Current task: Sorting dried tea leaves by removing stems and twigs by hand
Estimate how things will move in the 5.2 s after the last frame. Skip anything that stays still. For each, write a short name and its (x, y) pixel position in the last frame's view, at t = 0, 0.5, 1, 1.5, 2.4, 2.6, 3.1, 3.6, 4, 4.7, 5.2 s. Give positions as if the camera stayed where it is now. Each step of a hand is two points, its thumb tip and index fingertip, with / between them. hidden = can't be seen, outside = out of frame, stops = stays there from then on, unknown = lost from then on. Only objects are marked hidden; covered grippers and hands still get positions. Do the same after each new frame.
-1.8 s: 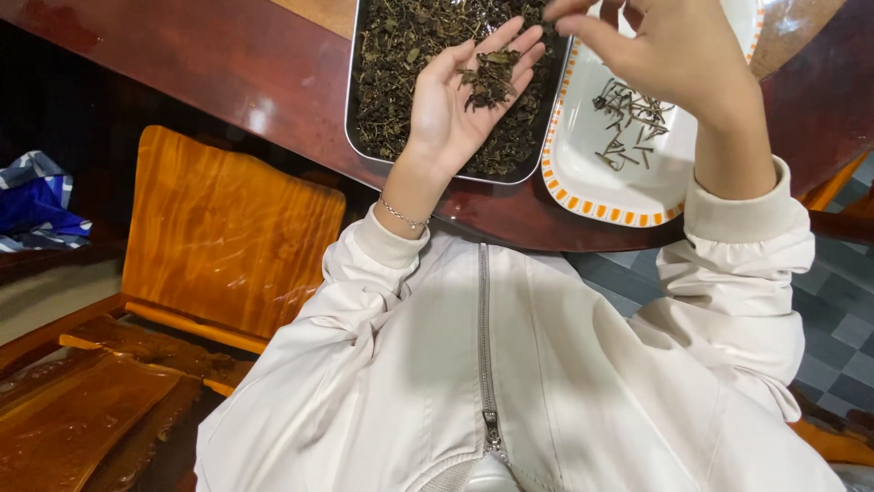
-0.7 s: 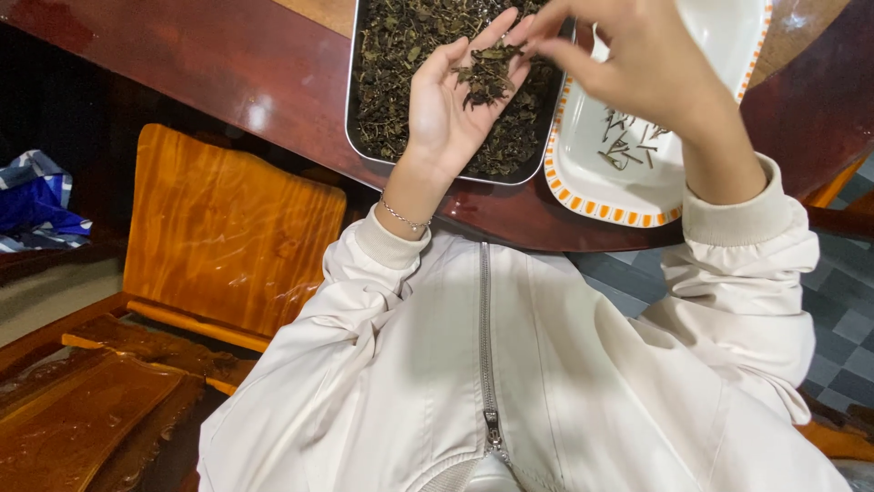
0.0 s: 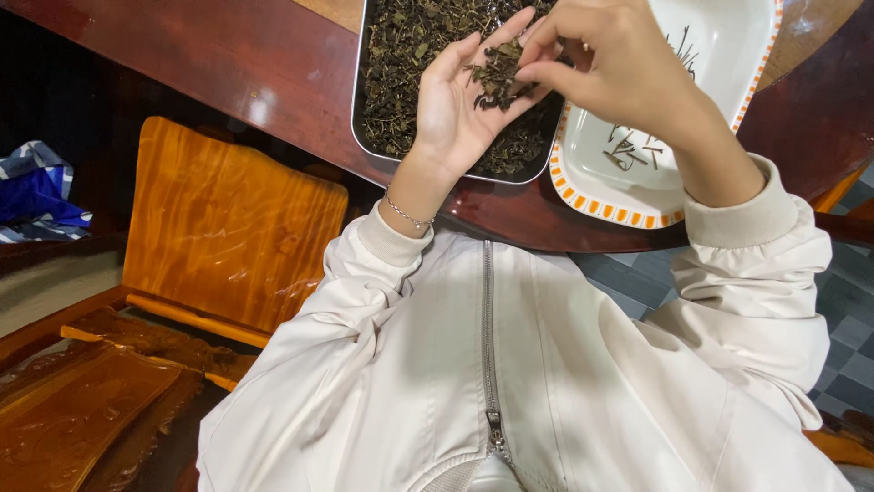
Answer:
first handful of dried tea leaves: (498, 75) (494, 90) (500, 80) (505, 81) (500, 84) (504, 84) (506, 85) (511, 87) (514, 87) (507, 90) (508, 91)
left hand: (478, 35)/(527, 13) (487, 41)/(510, 43) (489, 42)/(537, 25) (490, 44)/(542, 22) (490, 45)/(540, 24) (491, 48)/(543, 26) (492, 45)/(547, 27) (499, 44)/(554, 27) (501, 47)/(557, 32) stops
right hand: (521, 68)/(528, 67) (500, 71)/(500, 68) (520, 59)/(518, 49) (581, 88)/(590, 83) (538, 75)/(538, 69) (609, 71)/(613, 73) (571, 114)/(579, 102) (541, 98)/(549, 95) (607, 93)/(602, 100) (531, 101)/(544, 90) (545, 91)/(552, 91)

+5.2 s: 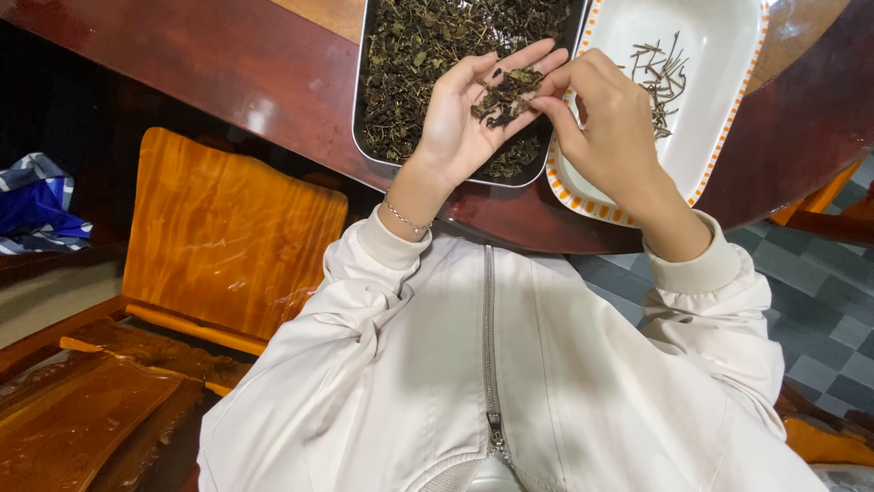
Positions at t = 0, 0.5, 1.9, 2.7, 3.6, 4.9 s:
small dark tea fragment: hidden (584, 102) hidden (601, 83) stops
left hand: (495, 56)/(549, 44) (497, 56)/(552, 44) (487, 47)/(526, 62) (490, 46)/(554, 45) stops
right hand: (541, 96)/(548, 96) (601, 97)/(604, 101) (487, 77)/(482, 84) (655, 103)/(636, 96) (530, 87)/(528, 91) outside/(782, 1)

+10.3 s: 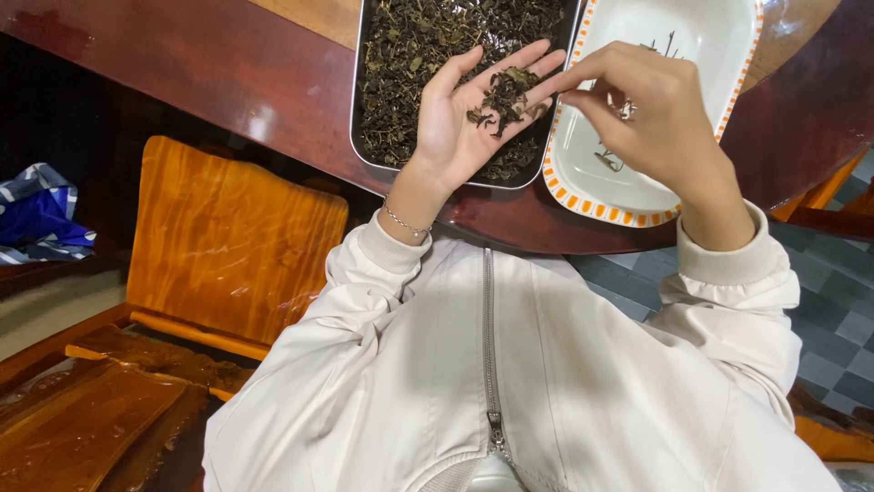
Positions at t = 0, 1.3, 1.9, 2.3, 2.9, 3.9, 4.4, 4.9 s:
first handful of dried tea leaves: (504, 98) (500, 101) (496, 97) (489, 85) hidden hidden hidden hidden
left hand: (482, 48)/(547, 45) (483, 51)/(541, 47) (477, 49)/(537, 42) (496, 52)/(523, 21) (482, 61)/(482, 10) (447, 61)/(475, 23) (442, 47)/(466, 13) outside
right hand: (569, 89)/(558, 93) (542, 94)/(532, 94) (542, 89)/(538, 90) (644, 77)/(635, 71) (684, 92)/(675, 90) (670, 111)/(667, 107) (676, 99)/(675, 101) (673, 87)/(668, 84)

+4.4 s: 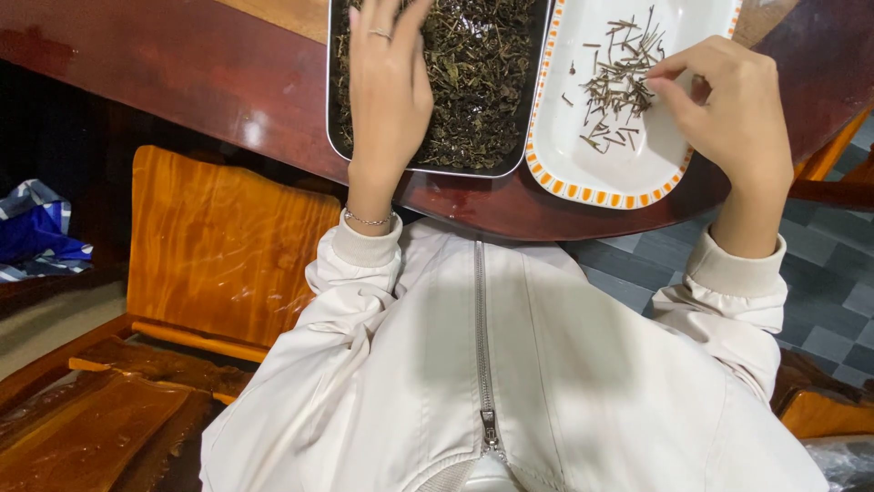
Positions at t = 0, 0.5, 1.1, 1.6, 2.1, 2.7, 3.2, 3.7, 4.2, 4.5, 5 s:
second handful of dried tea leaves: hidden hidden hidden (413, 10) (442, 43) (434, 43) (436, 50) (440, 51) (446, 54) (454, 56) (457, 60)
left hand: (412, 41)/(433, 4) outside (470, 4)/outside outside (405, 15)/outside (402, 19)/outside (403, 23)/outside (408, 25)/outside (418, 30)/outside (430, 29)/outside (435, 28)/outside
right hand: (658, 79)/(657, 82) (654, 68)/(648, 65) (641, 67)/(637, 70) (649, 66)/(639, 63) (472, 106)/(476, 40) (458, 84)/(460, 60) (477, 65)/(466, 52) (486, 57)/(484, 29) (643, 47)/(645, 29) (491, 65)/(473, 48) (477, 71)/(469, 53)

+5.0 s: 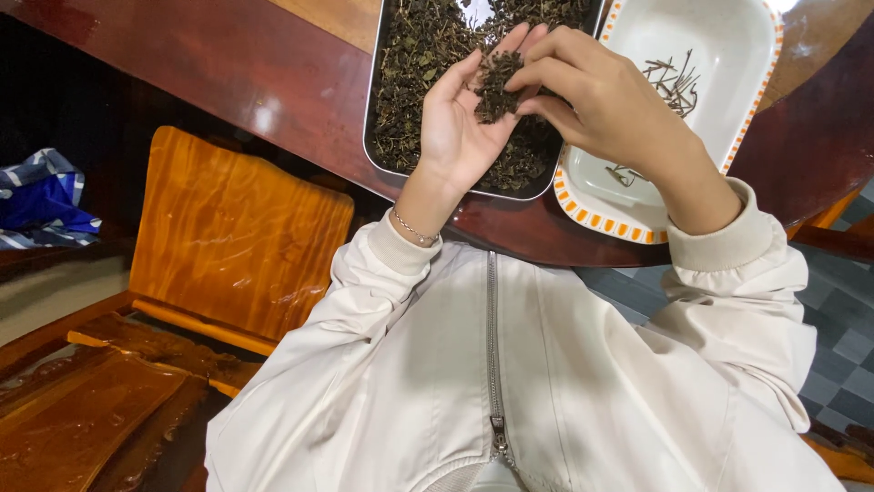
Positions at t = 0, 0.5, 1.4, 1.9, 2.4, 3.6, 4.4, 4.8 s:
second handful of dried tea leaves: (497, 85) (501, 88) (499, 90) (499, 93) (500, 93) (504, 101) (503, 103) (514, 83)
left hand: (481, 53)/(523, 27) (485, 59)/(524, 33) (481, 61)/(524, 35) (483, 66)/(519, 40) (486, 67)/(526, 40) (500, 75)/(549, 50) (503, 71)/(532, 74) (509, 51)/(557, 33)
right hand: (519, 99)/(514, 82) (520, 100)/(529, 91) (624, 30)/(634, 23) (533, 75)/(533, 64) (546, 56)/(557, 62) (645, 76)/(650, 70) (544, 94)/(547, 85) (584, 59)/(593, 56)

